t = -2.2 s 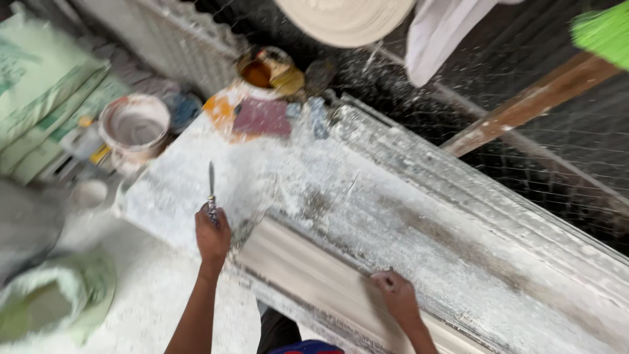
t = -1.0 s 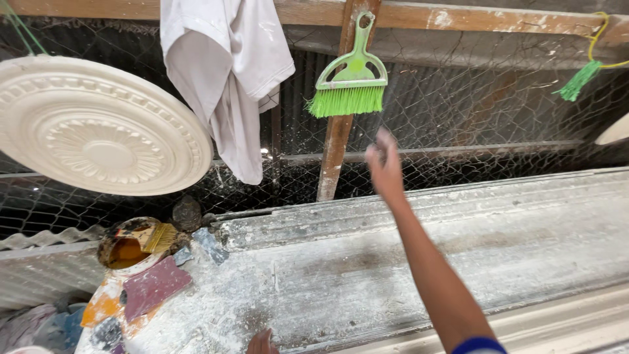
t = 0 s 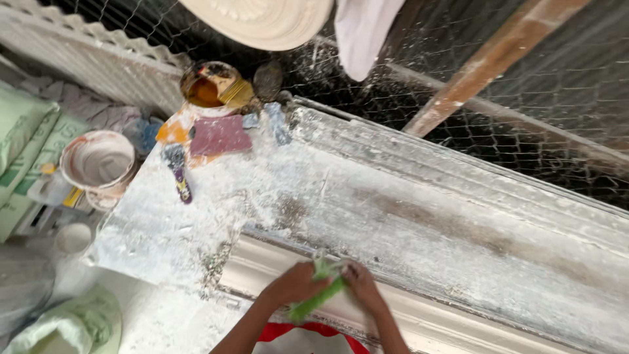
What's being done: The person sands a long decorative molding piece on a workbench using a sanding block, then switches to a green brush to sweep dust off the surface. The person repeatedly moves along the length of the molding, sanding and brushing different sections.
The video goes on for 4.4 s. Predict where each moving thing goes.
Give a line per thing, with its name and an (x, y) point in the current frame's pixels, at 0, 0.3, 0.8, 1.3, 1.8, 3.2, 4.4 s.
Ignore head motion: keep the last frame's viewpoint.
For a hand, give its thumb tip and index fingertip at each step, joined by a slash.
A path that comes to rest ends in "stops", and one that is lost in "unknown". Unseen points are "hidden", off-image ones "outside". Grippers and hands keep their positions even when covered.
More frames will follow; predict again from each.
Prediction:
green hand brush: (320, 288) (254, 226) (270, 195) (332, 218) (343, 203) (123, 213) (134, 228)
left hand: (333, 280)/(327, 274) (246, 235)/(248, 228) (262, 200)/(262, 193) (320, 224)/(317, 232) (349, 211)/(350, 205) (103, 202)/(105, 212) (108, 222)/(114, 229)
right hand: (342, 270)/(336, 272) (359, 266)/(361, 252) (350, 273)/(359, 257) (347, 271)/(356, 255) stops

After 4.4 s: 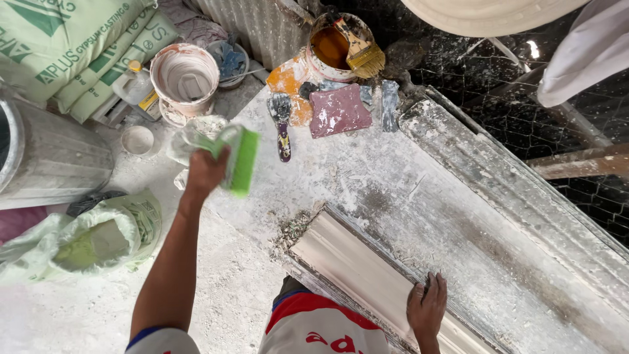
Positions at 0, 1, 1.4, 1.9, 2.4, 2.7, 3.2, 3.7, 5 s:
green hand brush: (232, 158) (227, 182) (309, 225) (273, 265) (395, 338) (368, 303) outside (366, 243) (387, 167)
left hand: (221, 148)/(221, 155) (229, 194)/(228, 180) (297, 229)/(295, 223) (279, 266)/(261, 268) outside/(393, 330) (370, 326)/(364, 289) outside (370, 232)/(354, 215) (400, 173)/(389, 153)
right hand: (420, 284)/(431, 274) (421, 290)/(432, 278) (428, 300)/(439, 287) outside/(453, 338) outside outside outside outside (500, 342)/(508, 337)

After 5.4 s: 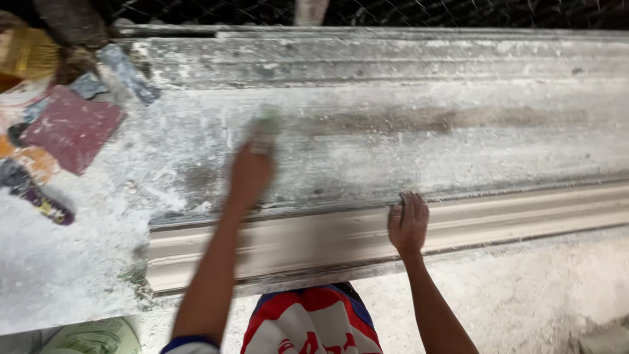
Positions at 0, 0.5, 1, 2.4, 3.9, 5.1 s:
green hand brush: (265, 130) (440, 141) (417, 183) (429, 247) (422, 239) (419, 192)
left hand: (267, 147)/(262, 151) (447, 154)/(444, 135) (405, 171)/(387, 162) (446, 258)/(422, 242) (429, 242)/(411, 237) (429, 190)/(407, 179)
right hand: (397, 206)/(403, 193) (410, 209)/(420, 195) (493, 194)/(496, 178) (544, 242)/(543, 240) (567, 249)/(540, 245) (627, 211)/(613, 213)

